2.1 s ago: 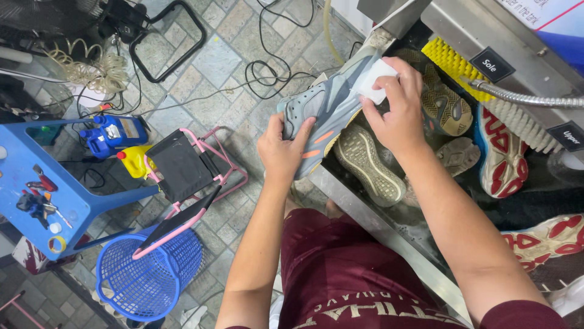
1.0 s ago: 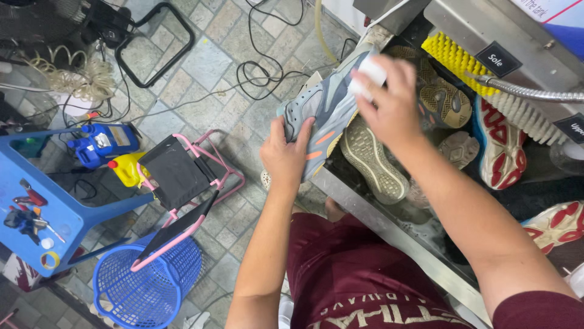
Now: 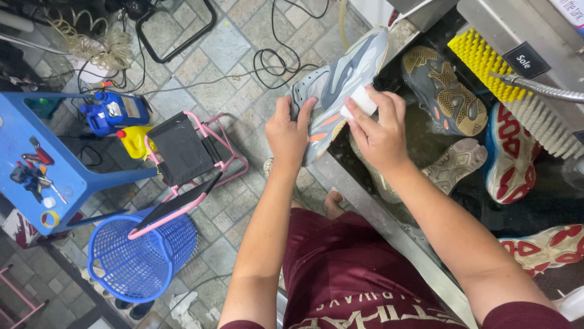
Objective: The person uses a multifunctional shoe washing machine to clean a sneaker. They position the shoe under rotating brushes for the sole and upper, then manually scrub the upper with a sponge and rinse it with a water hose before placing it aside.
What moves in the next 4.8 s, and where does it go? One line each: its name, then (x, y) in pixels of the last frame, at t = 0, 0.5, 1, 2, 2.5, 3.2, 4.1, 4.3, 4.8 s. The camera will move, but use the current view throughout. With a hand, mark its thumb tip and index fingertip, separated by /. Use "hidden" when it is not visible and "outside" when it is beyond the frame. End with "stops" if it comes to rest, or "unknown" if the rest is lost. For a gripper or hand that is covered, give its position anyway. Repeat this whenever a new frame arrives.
grey-blue sneaker with orange accents: (338, 93) (334, 93) (331, 95) (358, 82) (351, 77) (352, 77) (357, 75) (357, 70) (347, 109)
white sponge: (360, 103) (354, 101) (357, 89) (336, 154) (340, 145) (345, 127) (396, 116) (383, 127) (408, 98)
left hand: (312, 102)/(292, 102) (310, 100)/(292, 102) (309, 102)/(289, 104) (343, 118)/(318, 132) (337, 113)/(315, 124) (338, 112)/(315, 124) (365, 91)/(365, 91) (363, 86)/(363, 88) (385, 116)/(369, 108)
right hand: (353, 121)/(347, 101) (347, 119)/(341, 100) (351, 106)/(344, 87) (333, 166)/(327, 154) (338, 161)/(330, 149) (342, 140)/(336, 126) (379, 134)/(381, 115) (374, 148)/(368, 131) (399, 109)/(406, 91)

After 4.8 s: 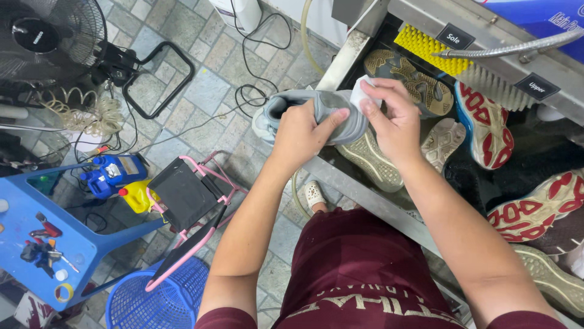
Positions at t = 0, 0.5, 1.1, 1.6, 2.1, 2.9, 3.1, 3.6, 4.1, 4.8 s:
grey-blue sneaker with orange accents: (315, 114) (310, 128) (309, 128) (301, 140) (305, 145) (308, 142) (298, 131) (292, 113) (289, 115) (297, 112)
white sponge: (365, 93) (347, 117) (352, 85) (339, 91) (335, 99) (317, 137) (344, 92) (329, 88) (313, 84) (299, 136)
left hand: (347, 113)/(334, 109) (337, 82)/(319, 102) (327, 116)/(302, 106) (317, 91)/(297, 106) (319, 95)/(301, 110) (320, 97)/(306, 111) (292, 84)/(289, 99) (308, 159)/(272, 125) (293, 168)/(269, 143) (302, 173)/(280, 144)
right hand: (361, 105)/(361, 88) (341, 135)/(339, 120) (356, 83)/(351, 78) (331, 103)/(337, 86) (326, 114)/(328, 97) (314, 150)/(312, 133) (340, 107)/(345, 90) (389, 141)/(399, 135) (309, 98)/(311, 80) (298, 149)/(292, 135)

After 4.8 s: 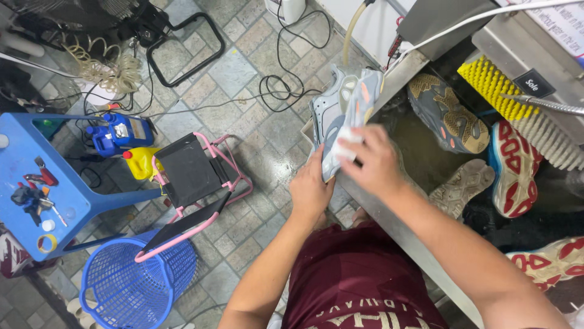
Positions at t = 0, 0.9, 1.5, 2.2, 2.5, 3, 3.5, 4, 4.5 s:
grey-blue sneaker with orange accents: (345, 117) (342, 117) (356, 110) (341, 133) (343, 132) (346, 128) (351, 124) (362, 137) (372, 130)
white sponge: (348, 143) (358, 127) (350, 163) (359, 108) (377, 89) (376, 86) (352, 141) (371, 112) (370, 132)
left hand: (334, 180)/(320, 146) (334, 176)/(321, 152) (347, 173)/(346, 154) (329, 188)/(320, 166) (328, 186)/(316, 159) (340, 180)/(320, 142) (347, 183)/(316, 139) (365, 168)/(350, 136) (361, 164)/(356, 135)
right hand: (342, 156)/(342, 140) (351, 138)/(354, 124) (346, 178)/(344, 163) (352, 128)/(353, 112) (368, 100)/(374, 84) (368, 95)/(372, 81) (344, 155)/(349, 138) (364, 127)/(373, 110) (361, 145)/(366, 129)

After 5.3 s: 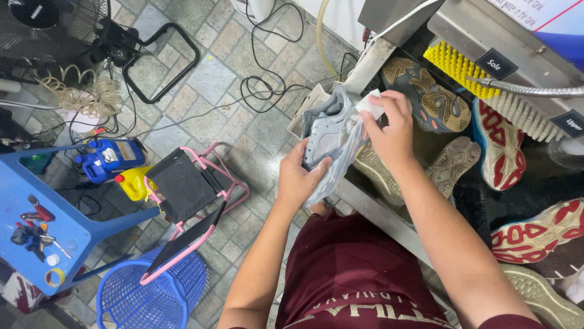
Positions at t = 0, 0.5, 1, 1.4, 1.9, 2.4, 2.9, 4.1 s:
grey-blue sneaker with orange accents: (333, 142) (334, 141) (332, 137) (325, 157) (329, 167) (322, 148) (338, 135) (321, 147)
white sponge: (370, 104) (368, 99) (353, 140) (358, 127) (358, 120) (375, 126) (372, 173) (316, 152)
left hand: (329, 161)/(314, 139) (323, 156)/(313, 138) (309, 139)/(311, 141) (328, 175)/(309, 162) (347, 170)/(330, 140) (352, 178)/(345, 155) (352, 192)/(334, 171) (288, 196)/(284, 178)
right hand: (362, 112)/(370, 98) (362, 109)/(367, 95) (344, 153)/(348, 138) (357, 143)/(362, 128) (363, 128)/(360, 117) (378, 128)/(374, 118) (364, 186)/(373, 169) (309, 165)/(315, 151)

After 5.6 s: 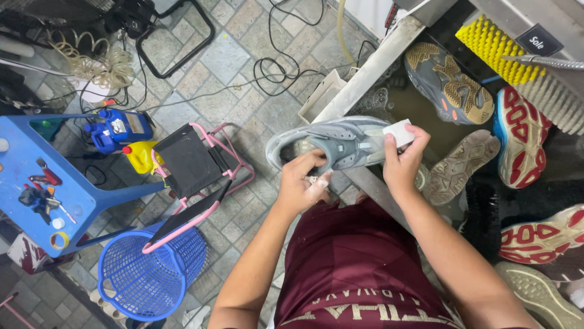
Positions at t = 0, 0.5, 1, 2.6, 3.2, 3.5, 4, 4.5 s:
grey-blue sneaker with orange accents: (336, 143) (335, 143) (334, 139) (485, 174) (477, 153) (488, 135) (491, 140) (489, 162)
white sponge: (399, 133) (397, 127) (395, 129) (402, 90) stops
left hand: (329, 175)/(323, 164) (334, 147)/(332, 146) (372, 161)/(370, 151) (437, 170)/(458, 163) (461, 130)/(491, 133) (468, 95)/(506, 108) (482, 104)/(540, 123) (492, 138)/(524, 144)
right hand: (389, 137)/(408, 126) (387, 136)/(410, 116) (390, 134)/(401, 115) outside (512, 157)/(467, 141) (514, 127)/(487, 114) (514, 130)/(491, 117) (520, 163)/(469, 143)

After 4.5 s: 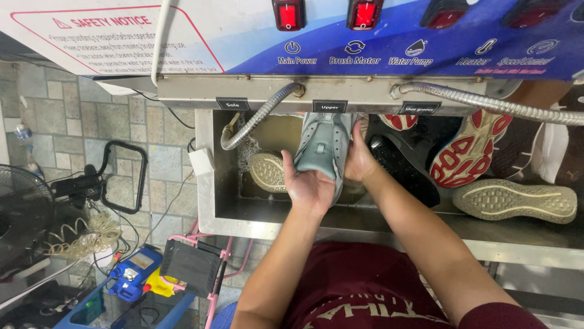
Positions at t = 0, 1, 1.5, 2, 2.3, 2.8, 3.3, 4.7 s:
grey-blue sneaker with orange accents: (324, 148) (298, 168) (301, 170) (303, 171) (302, 171) (301, 154) (300, 147) (348, 122)
flexible metal water hose: (257, 118) (257, 118) (257, 118) (257, 118) (257, 118) (257, 118) (293, 126) (314, 138)
left hand: (282, 151)/(314, 131) (284, 178)/(291, 164) (285, 181)/(291, 169) (289, 181)/(296, 171) (290, 180)/(298, 170) (277, 176)/(291, 163) (281, 170)/(291, 156) (325, 105)/(336, 100)
right hand: (360, 121)/(321, 130) outside unknown

